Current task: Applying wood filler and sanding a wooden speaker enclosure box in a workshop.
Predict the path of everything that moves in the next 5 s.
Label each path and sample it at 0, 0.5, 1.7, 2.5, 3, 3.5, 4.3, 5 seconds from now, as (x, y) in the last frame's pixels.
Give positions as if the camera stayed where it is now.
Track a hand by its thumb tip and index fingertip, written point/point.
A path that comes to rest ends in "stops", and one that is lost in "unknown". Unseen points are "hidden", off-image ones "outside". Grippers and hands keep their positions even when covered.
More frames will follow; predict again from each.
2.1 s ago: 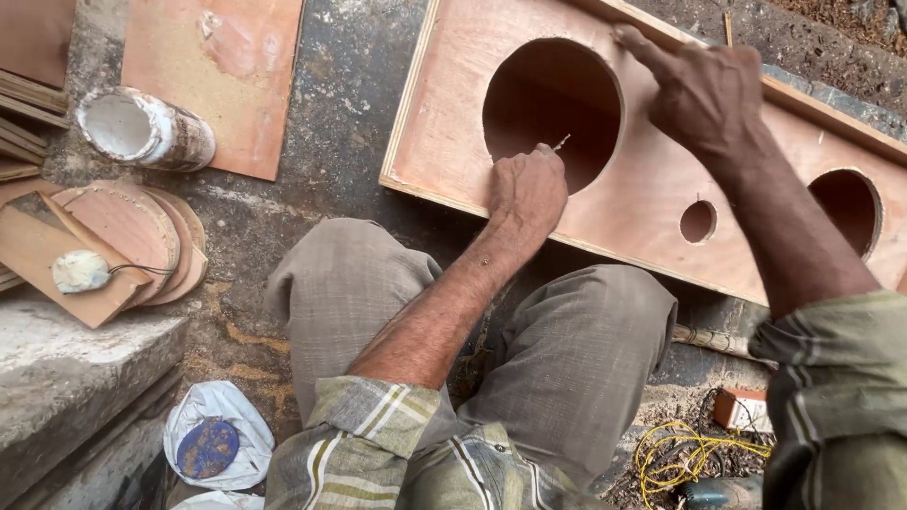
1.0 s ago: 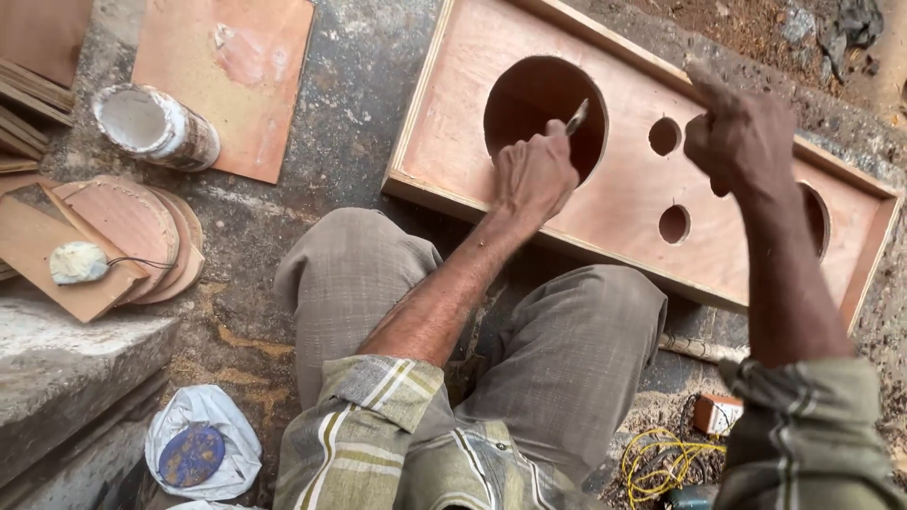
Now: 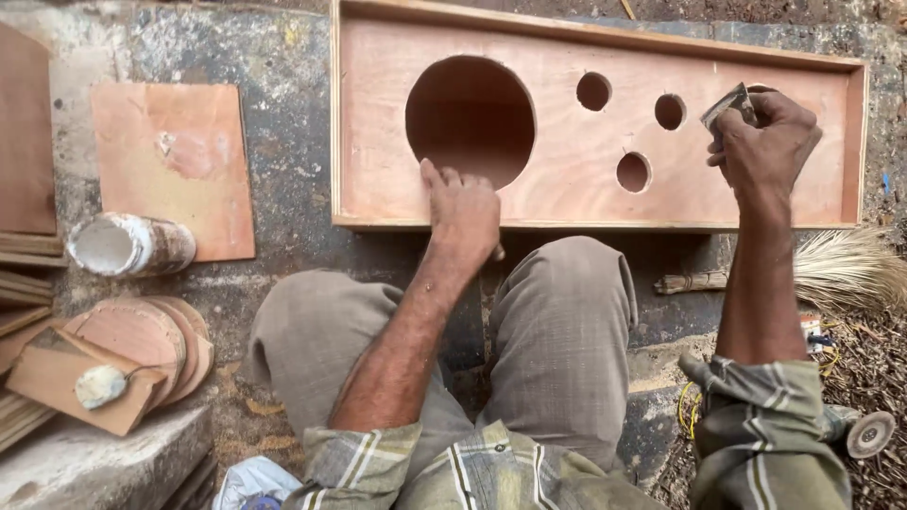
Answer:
plywood speaker box with round holes: (609, 135) (591, 131) (598, 136) (594, 138) (580, 132) (582, 133) (615, 131) (607, 144)
dark metal putty scraper: (730, 111) hidden (636, 56) (656, 31) (668, 17) (652, 28) (686, 178) (870, 243)
left hand: (511, 247)/(481, 169) (476, 229)/(477, 226) (480, 231)/(483, 235) (483, 228)/(485, 228) (481, 226)/(484, 227) (480, 227)/(485, 225) (498, 233)/(497, 220) (492, 200)/(483, 199)
right hand: (738, 111)/(730, 108) (714, 74)/(723, 70) (642, 68)/(637, 56) (659, 44)/(643, 43) (710, 31)/(695, 36) (705, 23)/(679, 31) (693, 188)/(680, 196) (868, 254)/(865, 243)

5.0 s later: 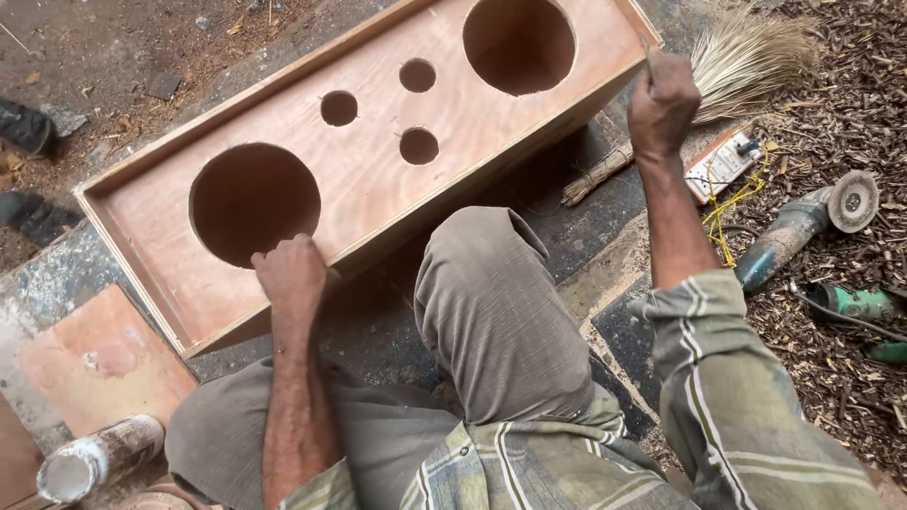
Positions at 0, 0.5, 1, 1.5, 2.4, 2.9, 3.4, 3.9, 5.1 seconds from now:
plywood speaker box with round holes: (380, 142) (382, 141) (368, 151) (358, 158) (305, 166) (303, 166) (319, 161) (276, 161) (264, 177)
dark metal putty scraper: (648, 60) (603, 120) (563, 159) (424, 68) (135, 186) (111, 234) (162, 284) hidden (57, 195)
left hand: (317, 253)/(309, 258) (334, 270)/(309, 255) (337, 276)/(316, 265) (338, 268)/(324, 272) (330, 274)/(322, 272) (336, 269)/(321, 264) (338, 253)/(331, 256) (325, 258)/(308, 259) (305, 251)/(297, 259)
right hand: (654, 70)/(644, 63) (612, 131)/(607, 121) (561, 159)/(559, 152) (439, 66)/(441, 75) (149, 174)/(145, 182) (128, 229)/(129, 239) (181, 279)/(173, 277) (80, 229)/(95, 226) (59, 193)/(79, 193)

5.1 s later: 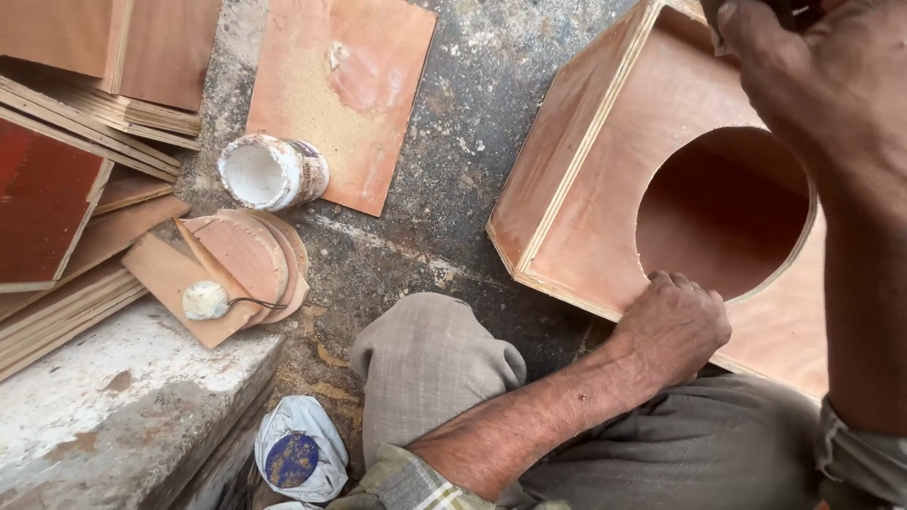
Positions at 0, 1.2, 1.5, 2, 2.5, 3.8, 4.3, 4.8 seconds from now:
plywood speaker box with round holes: (794, 241) (802, 261) (802, 262) (876, 323) (857, 293) (891, 295) (904, 305) outside
dark metal putty scraper: (720, 20) (557, 227) (682, 261) outside outside (844, 111) hidden hidden
left hand: (691, 319)/(678, 319) (722, 321)/(716, 319) (720, 333)/(729, 284) (684, 343)/(693, 326) (683, 305)/(680, 308) (689, 319)/(699, 317) (699, 334)/(709, 332) (698, 334)/(704, 333)
right hand: (732, 29)/(733, 51) (582, 212)/(575, 210) (609, 273)/(604, 259) outside outside (890, 120)/(895, 135) unknown

